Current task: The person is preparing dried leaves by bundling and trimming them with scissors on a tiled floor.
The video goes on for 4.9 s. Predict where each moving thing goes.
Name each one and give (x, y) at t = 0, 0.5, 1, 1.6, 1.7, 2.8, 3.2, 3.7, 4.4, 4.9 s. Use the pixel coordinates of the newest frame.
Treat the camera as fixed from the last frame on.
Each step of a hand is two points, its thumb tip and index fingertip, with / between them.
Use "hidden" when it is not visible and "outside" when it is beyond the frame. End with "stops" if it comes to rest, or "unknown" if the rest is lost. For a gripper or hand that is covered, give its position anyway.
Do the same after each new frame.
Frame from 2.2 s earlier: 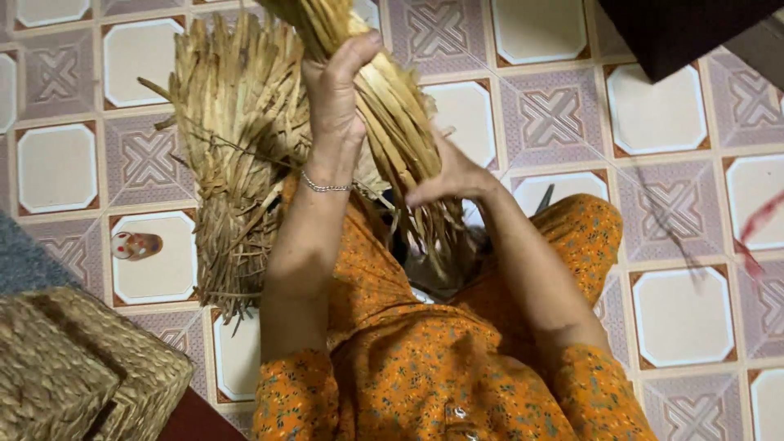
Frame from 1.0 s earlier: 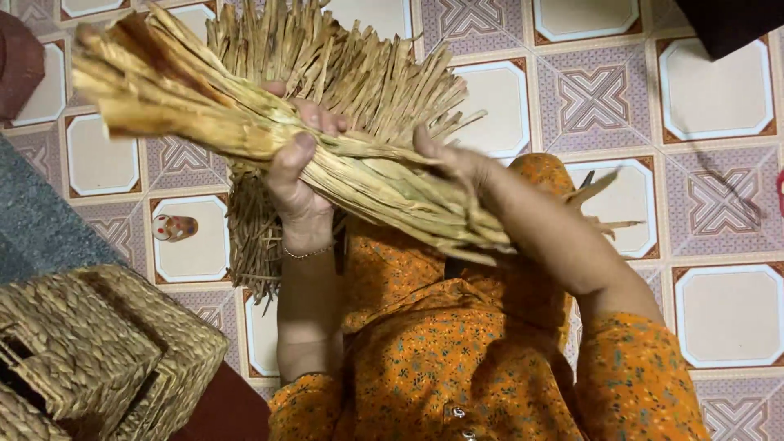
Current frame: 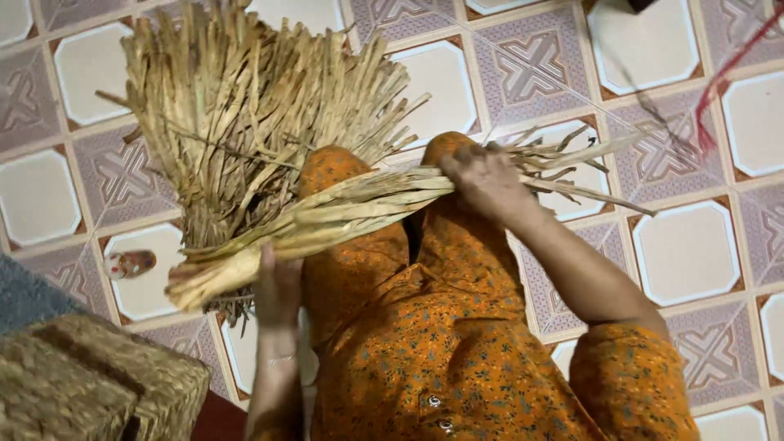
handheld bundle of dried leaves: (368, 202) (378, 202) (381, 177) (390, 169) (391, 167) (402, 175) (408, 162) (410, 161) (406, 156) (402, 160)
large black scissors: (537, 181) (537, 181) (537, 181) (507, 197) (505, 197) (591, 257) (593, 267) (603, 287) (595, 287) (623, 277)
left hand: (266, 249)/(286, 233) (429, 223)/(425, 144) (429, 179)/(423, 144) (435, 168)/(427, 167) (435, 169)/(428, 162) (450, 198)/(443, 189) (451, 193)/(442, 169) (441, 191)/(444, 163) (439, 183)/(435, 172) (438, 180)/(424, 172)
right hand: (469, 170)/(450, 160) (430, 193)/(433, 184) (541, 150)/(573, 106) (494, 221)/(512, 214) (492, 223)/(511, 216) (579, 272)/(596, 242) (575, 280)/(569, 264) (591, 299)/(597, 276) (589, 304)/(585, 274) (616, 290)/(594, 264)

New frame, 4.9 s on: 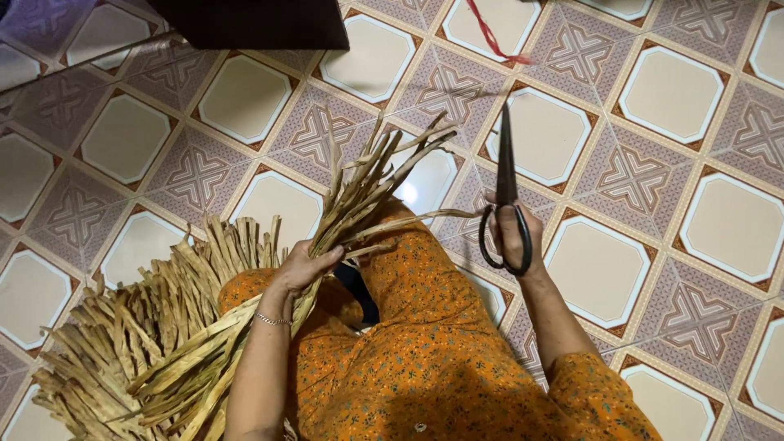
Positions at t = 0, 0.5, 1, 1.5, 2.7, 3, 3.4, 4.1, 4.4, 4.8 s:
handheld bundle of dried leaves: (309, 267) (311, 273) (311, 273) (312, 276) (319, 282) (319, 283) (316, 281) (316, 289) stops
large black scissors: (506, 194) (468, 209) (478, 237) (466, 239) (461, 238) (466, 241) (464, 234) (487, 184) (485, 185) (473, 185)
left hand: (342, 255)/(335, 257) (349, 257)/(338, 254) (358, 250)/(352, 253) (363, 254)/(359, 246) (368, 262)/(362, 245) (365, 262)/(362, 243) (361, 261)/(350, 233) (342, 279)/(349, 253) stops
right hand: (506, 209)/(489, 201) (475, 219)/(461, 224) (469, 260)/(477, 219) (464, 264)/(467, 232) (463, 263)/(460, 231) (467, 266)/(465, 233) (464, 256)/(458, 244) (488, 205)/(478, 172) (485, 203)/(478, 182) (476, 216)/(471, 170)

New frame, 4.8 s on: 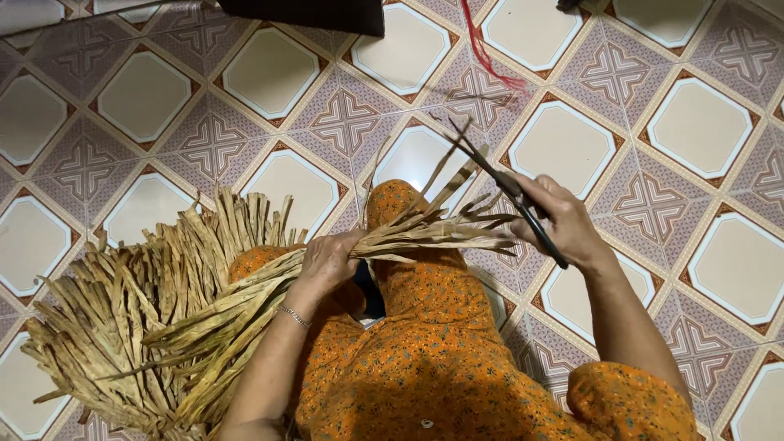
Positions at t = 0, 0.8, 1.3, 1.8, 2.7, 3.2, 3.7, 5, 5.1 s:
handheld bundle of dried leaves: (325, 263) (318, 211) (311, 220) (318, 215) (340, 215) (342, 215) (348, 219) (349, 232) (349, 231)
large black scissors: (512, 194) (511, 235) (502, 197) (509, 220) (453, 258) (438, 242) (442, 250) (466, 214) (466, 217)
left hand: (353, 260)/(365, 237) (343, 185)/(344, 194) (331, 199)/(331, 203) (345, 187)/(336, 188) (362, 189)/(358, 194) (374, 194)/(369, 192) (382, 196)/(375, 193) (390, 218)/(388, 202) (390, 219)/(388, 205)
right hand: (511, 226)/(513, 177) (519, 265)/(499, 225) (522, 214)/(486, 185) (507, 241)/(491, 215) (461, 282)/(445, 259) (447, 262)/(449, 273) (444, 265)/(433, 263) (480, 226)/(452, 209) (480, 227)/(452, 218)

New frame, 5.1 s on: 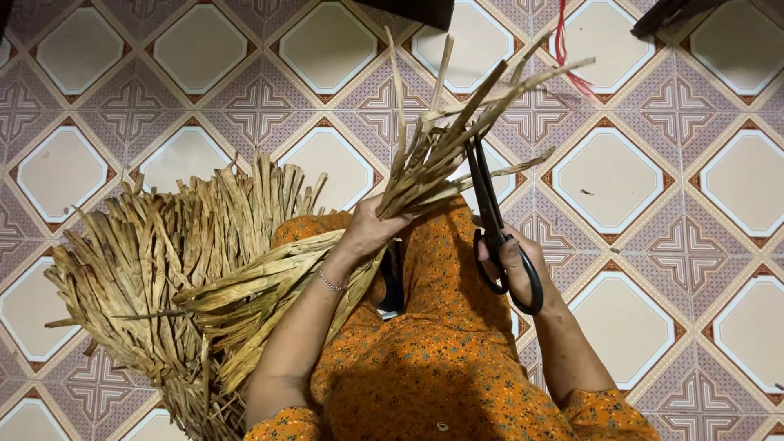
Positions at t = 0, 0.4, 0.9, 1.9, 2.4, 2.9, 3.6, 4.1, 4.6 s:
large black scissors: (494, 230) (496, 233) (505, 234) (529, 244) (518, 249) (517, 238) (516, 242) (529, 247) (515, 277)
left hand: (410, 221)/(410, 206) (404, 224)/(406, 203) (393, 228)/(402, 198) (394, 231)/(407, 203) (395, 231)/(400, 198) (397, 229)/(395, 194) (399, 238)/(408, 208) (398, 234)/(402, 202) (380, 216)/(392, 193)
right hand: (509, 243)/(477, 230) (502, 251)/(486, 226) (511, 264)/(500, 229) (527, 276)/(527, 239) (505, 283)/(521, 242) (501, 281)/(534, 241) (496, 275)/(523, 238) (511, 283)/(538, 242) (541, 305)/(514, 307)

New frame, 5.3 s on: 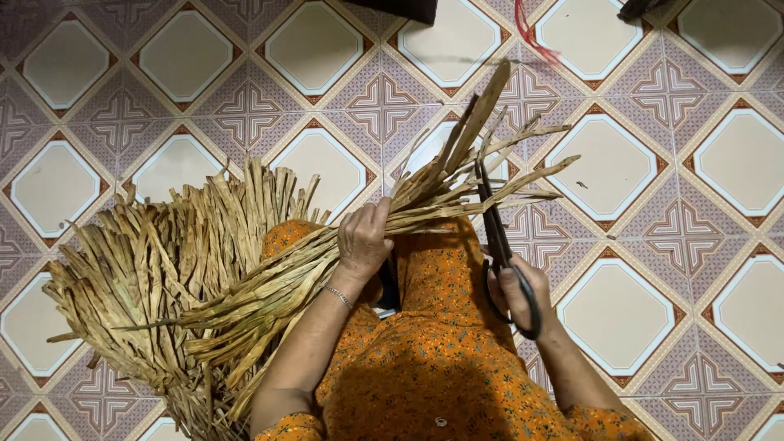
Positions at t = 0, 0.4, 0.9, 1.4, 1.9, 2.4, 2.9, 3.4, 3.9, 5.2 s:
handheld bundle of dried leaves: (364, 230) (363, 229) (364, 234) (364, 238) (367, 239) (367, 240) (362, 231) (337, 208) (194, 139) (498, 206)
large black scissors: (499, 251) (503, 256) (517, 241) (509, 232) (514, 232) (514, 232) (531, 231) (532, 253) (485, 269) (458, 242)
left hand: (376, 224)/(384, 198) (369, 222)/(380, 199) (377, 227)/(386, 199) (378, 220)/(387, 205) (380, 219)/(390, 205) (381, 218)/(391, 207) (376, 217)/(389, 196) (369, 208)/(362, 199) (235, 102)/(232, 94) (514, 234)/(563, 230)
right hand: (506, 272)/(485, 254) (502, 284)/(495, 259) (502, 291)/(528, 236) (498, 273)/(522, 217) (501, 277)/(524, 216) (501, 274)/(524, 217) (512, 250)/(527, 216) (519, 254)/(532, 249) (480, 286)/(489, 275) (486, 286)/(489, 273)

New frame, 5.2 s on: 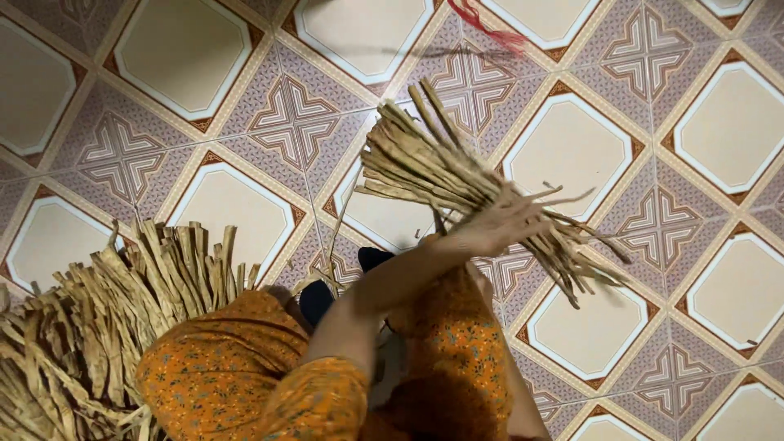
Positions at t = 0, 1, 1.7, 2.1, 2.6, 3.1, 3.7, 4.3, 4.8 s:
handheld bundle of dried leaves: (478, 196) (488, 164) stops
large black scissors: (439, 224) (439, 232) (413, 255) (444, 257) (536, 271) (525, 222) (354, 168) (303, 188) (296, 205)
single dried leaf strip: (339, 223) (276, 192) (236, 284) (255, 304) (360, 179) hidden hidden hidden hidden
left hand: (500, 227)/(551, 218) (291, 186)/(302, 188) (243, 281)/(249, 266) (266, 290)/(267, 273) (404, 185)/(402, 184) (316, 191)/(310, 176) (259, 280)/(235, 277) (273, 281)/(242, 287) (267, 272)/(217, 275)
right hand: (474, 266)/(475, 251) (450, 247)/(453, 230) (430, 297)/(407, 228) (437, 275)/(428, 246) (526, 285)/(517, 268) (523, 236)/(508, 223) (370, 170)/(350, 179) (296, 189)/(300, 192) (286, 215)/(299, 211)

